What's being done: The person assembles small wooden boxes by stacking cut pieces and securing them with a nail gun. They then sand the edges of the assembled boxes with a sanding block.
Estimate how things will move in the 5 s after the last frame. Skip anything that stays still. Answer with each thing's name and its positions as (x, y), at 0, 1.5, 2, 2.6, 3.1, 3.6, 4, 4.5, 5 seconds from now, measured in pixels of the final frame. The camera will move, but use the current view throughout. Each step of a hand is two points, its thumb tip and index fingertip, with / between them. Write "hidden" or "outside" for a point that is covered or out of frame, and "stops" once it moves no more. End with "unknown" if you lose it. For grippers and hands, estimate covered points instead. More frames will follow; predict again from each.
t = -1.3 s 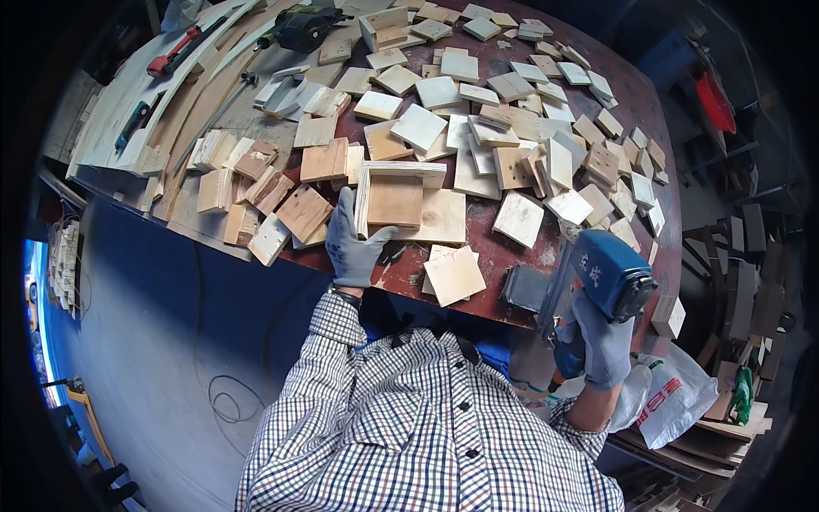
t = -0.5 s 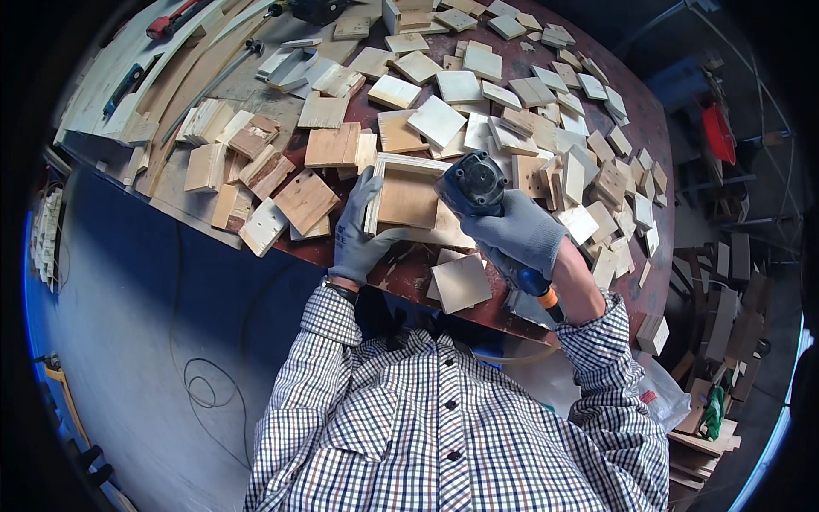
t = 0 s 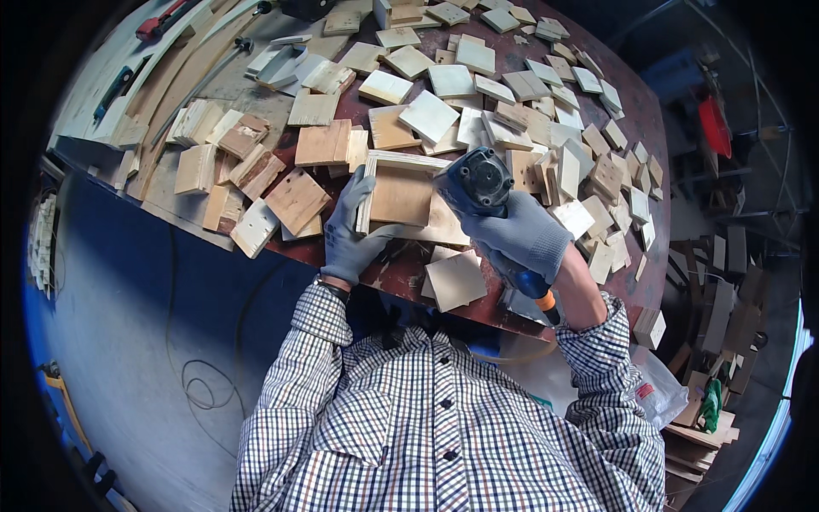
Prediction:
blue pneumatic nail gun: (489, 212) (477, 188) (449, 202) (443, 208) (595, 304) (585, 317) stops
pale tan plywood square: (456, 280) (456, 280) (456, 280) (456, 280) (456, 280) (457, 276) (400, 195) (396, 187) (392, 185)
left hand: (399, 226)/(373, 184) (406, 228)/(375, 184) (407, 226)/(376, 181) (403, 226)/(373, 186) (405, 279)/(381, 234) (447, 299)/(455, 250) (415, 219)/(388, 177) (388, 228)/(383, 178) (370, 215)/(384, 180)
right hand: (471, 228)/(475, 232) (458, 203)/(460, 200) (427, 219)/(424, 209) (422, 218)/(423, 210) (573, 305)/(573, 287) (556, 334)/(560, 316) stops

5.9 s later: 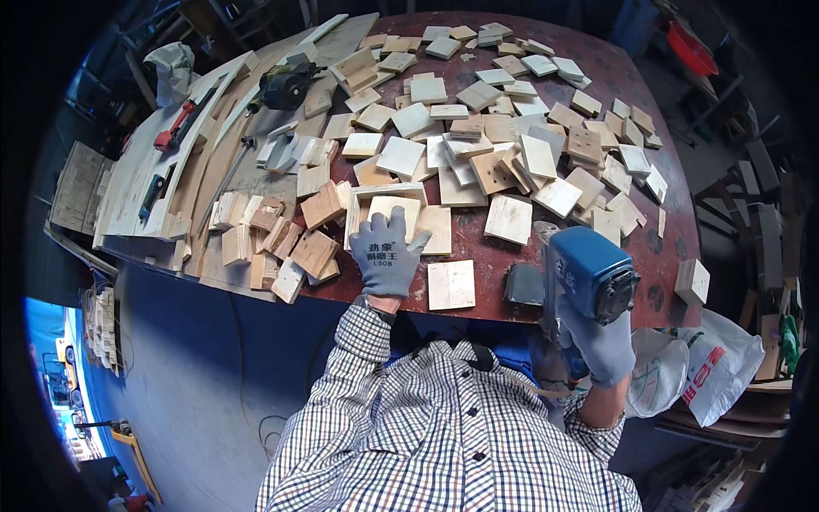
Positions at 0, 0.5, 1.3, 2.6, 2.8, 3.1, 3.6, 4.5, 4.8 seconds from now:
blue pneumatic nail gun: (584, 289) (577, 287) (548, 265) (431, 202) (433, 200) (430, 203) (510, 234) (559, 269) (569, 269)
whitish plywood square: (450, 284) (450, 284) (450, 284) (450, 284) (450, 284) (450, 284) (450, 284) (385, 225) (387, 225)
left hand: (423, 236)/(391, 206) (402, 224)/(354, 191) (387, 242)/(363, 213) (392, 253)/(374, 232) (393, 252)/(374, 232) (392, 251)/(372, 233) (432, 305)/(419, 267) (393, 250)/(385, 204) (389, 250)/(385, 206)
right hand: (557, 305)/(561, 291) (551, 307)/(555, 290) (522, 291)/(525, 278) (414, 219)/(423, 217) (418, 221)/(420, 213) (414, 224)/(417, 215) (488, 255)/(493, 240) (537, 300)/(537, 280) (541, 298)/(542, 279)

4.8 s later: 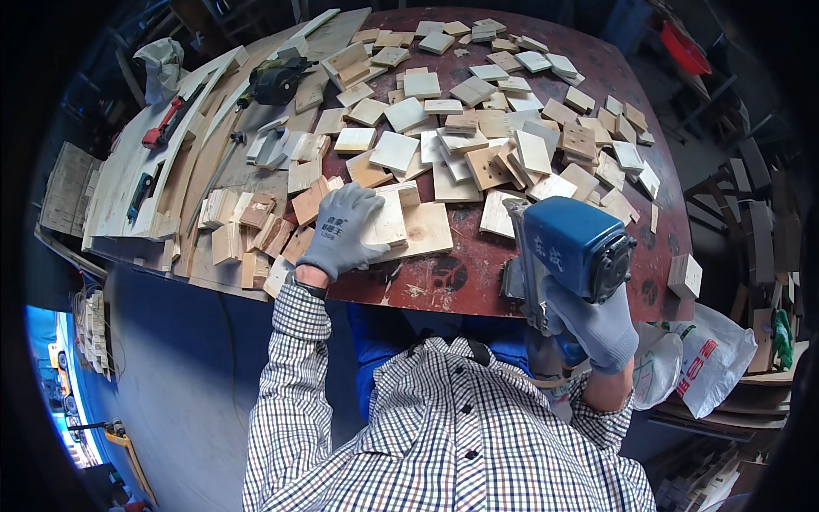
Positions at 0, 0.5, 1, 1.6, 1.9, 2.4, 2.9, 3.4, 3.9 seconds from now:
blue pneumatic nail gun: (569, 261) (560, 257) (546, 250) (441, 195) (426, 190) (419, 183) (420, 181) (423, 181) (399, 200)
left hand: (383, 246)/(379, 202) (382, 252)/(367, 210) (386, 249)/(368, 211) (390, 249)/(370, 211) (389, 252)/(372, 213) (390, 256)/(370, 213) (393, 251)/(366, 211) (396, 252)/(372, 212) (394, 244)/(354, 205)
right hand: (543, 291)/(542, 272) (536, 287)/(539, 268) (525, 278)/(528, 261) (425, 218)/(429, 214) (414, 209)/(415, 203) (408, 204)/(415, 199) (408, 203)/(417, 199) (416, 202)/(427, 203) (387, 220)/(400, 219)

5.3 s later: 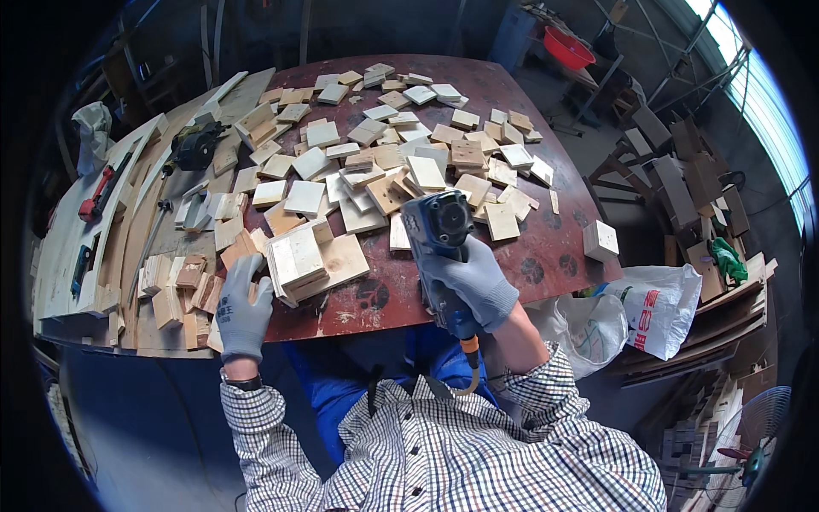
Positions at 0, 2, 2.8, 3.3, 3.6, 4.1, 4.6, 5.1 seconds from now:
blue pneumatic nail gun: (440, 251) (532, 245) (541, 246) stops
stacked block of plywood squares: (302, 269) (302, 269) (309, 264) (318, 261) (310, 257) (361, 302) (377, 315) (352, 324)
left hand: (269, 283)/(258, 256) (327, 410)/(329, 373) (332, 278)/(302, 226) (323, 281)/(308, 234) (301, 253)/(294, 225) (378, 341)/(365, 310) (365, 356)/(310, 323) (372, 352)/(309, 315)
right hand: (427, 257)/(428, 254) (531, 235)/(544, 226) (489, 282)/(495, 262) (466, 292)/(471, 268) (445, 303)/(448, 275) (363, 311)/(378, 276) (384, 372)/(399, 276) (441, 313)/(449, 248)

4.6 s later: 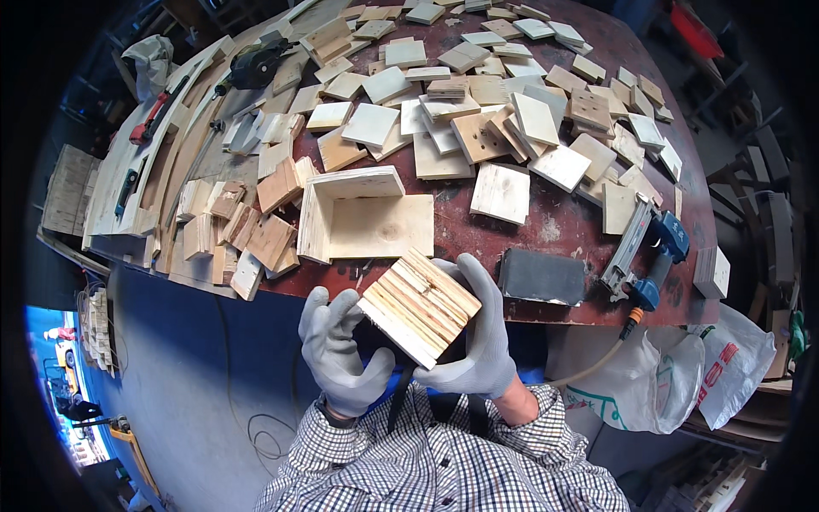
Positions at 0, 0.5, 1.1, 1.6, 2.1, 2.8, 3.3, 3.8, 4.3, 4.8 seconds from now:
stacked block of plywood squares: (420, 306) (386, 307) (403, 312) (406, 291) (396, 306) (397, 321) (358, 315) (356, 312) (351, 309) (379, 308)
dark gray sanding block: (543, 276) (534, 275) (559, 257) (422, 315) (482, 265) (453, 280) (489, 258) (420, 308) (399, 294) (458, 289)
left hand: (390, 355)/(325, 300) (404, 346)/(332, 284) (420, 342)/(359, 283) (431, 332)/(365, 277) (390, 360)/(369, 284) (419, 350)/(363, 290) (356, 376)/(344, 306) (352, 374)/(347, 305) (352, 358)/(359, 297) (378, 368)/(353, 287)
right hand: (411, 380)/(463, 257) (508, 313)/(542, 230) (539, 292)/(566, 231) (425, 365)/(436, 293) (476, 309)/(506, 244) (445, 335)/(467, 266) (487, 295)/(510, 235) (421, 349)/(443, 287) (416, 348)/(439, 271) (468, 322)/(470, 267)

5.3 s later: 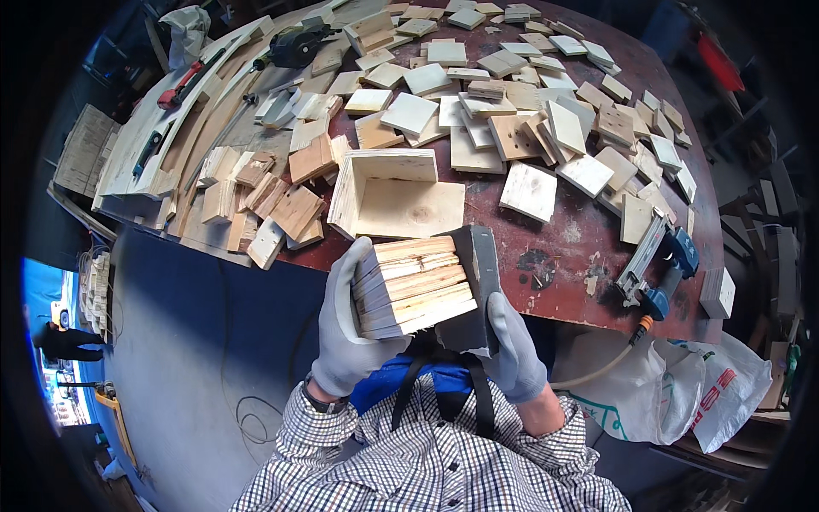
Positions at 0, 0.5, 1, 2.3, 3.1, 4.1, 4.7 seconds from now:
stacked block of plywood squares: (412, 287) (408, 303) (396, 286) (391, 309) (386, 300) (384, 297) (367, 292)
dark gray sanding block: (473, 288) (468, 313) (472, 274) (427, 279) (499, 266) (433, 237) (425, 282)
left hand: (396, 331)/(356, 240) (444, 343)/(356, 265) (425, 310)/(359, 257) (423, 334)/(376, 270) (392, 338)/(381, 316) (392, 342)/(386, 310) (396, 347)/(388, 322)
right hand: (498, 305)/(465, 288) (442, 349)/(460, 305) (466, 333)/(500, 255) (425, 320)/(429, 257) (476, 303)/(494, 257) (426, 287)/(433, 224) (422, 318)/(419, 271)

